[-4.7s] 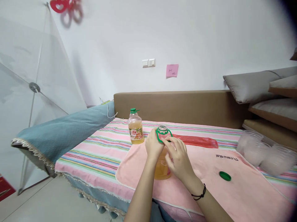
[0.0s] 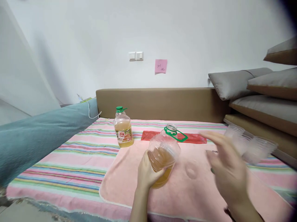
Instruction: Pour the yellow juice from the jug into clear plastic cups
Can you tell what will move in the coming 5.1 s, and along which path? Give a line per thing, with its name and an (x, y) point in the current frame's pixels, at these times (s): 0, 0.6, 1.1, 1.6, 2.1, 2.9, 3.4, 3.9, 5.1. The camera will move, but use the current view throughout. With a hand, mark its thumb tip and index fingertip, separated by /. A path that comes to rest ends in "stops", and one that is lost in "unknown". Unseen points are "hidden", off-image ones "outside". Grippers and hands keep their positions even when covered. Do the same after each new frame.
large clear juice jug with green handle: (163, 157) (163, 155) (165, 156) (163, 157) (163, 149) (163, 150) (191, 141) outside (265, 188)
left hand: (165, 166)/(156, 156) (167, 168)/(154, 151) (163, 163)/(158, 145) (165, 168)/(154, 145) (155, 156)/(152, 148) (149, 146)/(149, 141) (142, 145)/(149, 141) (176, 155)/(177, 153) (258, 209)/(225, 162)

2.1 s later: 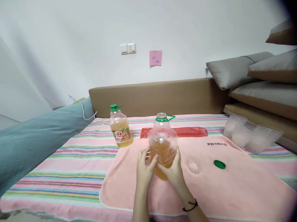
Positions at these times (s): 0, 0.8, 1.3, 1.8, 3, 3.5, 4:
large clear juice jug with green handle: (162, 147) (163, 148) (193, 137) outside (274, 181) (268, 183) (267, 178)
left hand: (155, 155)/(151, 146) (147, 145)/(148, 139) (139, 145)/(148, 140) (178, 154)/(178, 150) (269, 205)/(229, 155) (236, 174)/(228, 163) (265, 202)/(242, 175)
right hand: (157, 161)/(176, 145) (158, 155)/(175, 145) (185, 155)/(203, 135) outside (262, 200)/(282, 179) (280, 217)/(296, 204) (276, 212)/(287, 205)

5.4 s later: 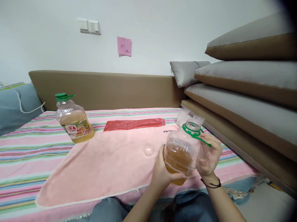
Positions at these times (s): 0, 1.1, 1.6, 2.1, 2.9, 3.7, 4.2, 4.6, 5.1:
large clear juice jug with green handle: (181, 154) (189, 161) (182, 176) (185, 185) (185, 191) (187, 187) (184, 184) stops
left hand: (188, 179)/(167, 146) (185, 185)/(177, 150) (189, 206)/(188, 162) (191, 210)/(193, 174) (184, 206)/(188, 180) (188, 192)/(194, 175) (186, 186)/(193, 171) (183, 184)/(190, 169) (185, 186)/(190, 170)
right hand: (201, 158)/(203, 142) (194, 145)/(197, 129) (181, 148)/(178, 134) (176, 150)/(172, 141) (165, 151)/(164, 147) (165, 147)/(164, 144) (162, 146)/(161, 144) (161, 146)/(161, 144) (159, 146)/(160, 144)

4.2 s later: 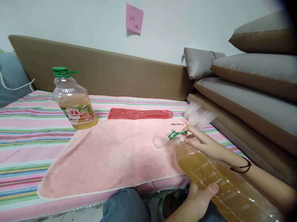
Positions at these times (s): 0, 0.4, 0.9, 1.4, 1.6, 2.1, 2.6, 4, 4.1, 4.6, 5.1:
right hand: (185, 139)/(182, 136) (183, 138)/(180, 136) (182, 139)/(180, 137) (180, 140)/(180, 138) stops

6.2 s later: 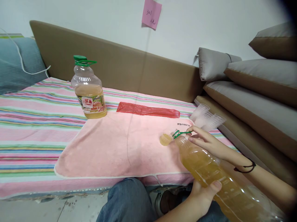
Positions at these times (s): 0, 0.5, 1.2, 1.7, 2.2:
large clear juice jug with green handle: (220, 178) (219, 178) (219, 178) (217, 174) (216, 169)
left hand: (221, 182)/(220, 166) (220, 181)/(219, 166) (220, 182)/(219, 165) (219, 176)/(217, 162) (228, 177)/(213, 151)
right hand: (188, 138)/(186, 136) (187, 137)/(186, 136) (188, 138)/(185, 136) (188, 133)/(185, 130) (201, 125)/(197, 119)

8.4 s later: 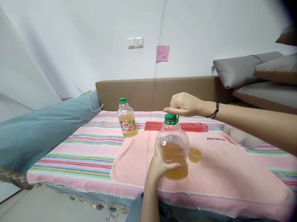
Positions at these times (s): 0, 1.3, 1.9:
large clear juice jug with green handle: (174, 150) (147, 126) (146, 127)
green jug cap: (171, 117) (146, 104) (146, 104)
left hand: (182, 165)/(160, 138) (151, 135)/(137, 131) (153, 134)/(138, 132)
right hand: (163, 111)/(181, 117) (149, 108)/(154, 110) (209, 152)/(207, 140)

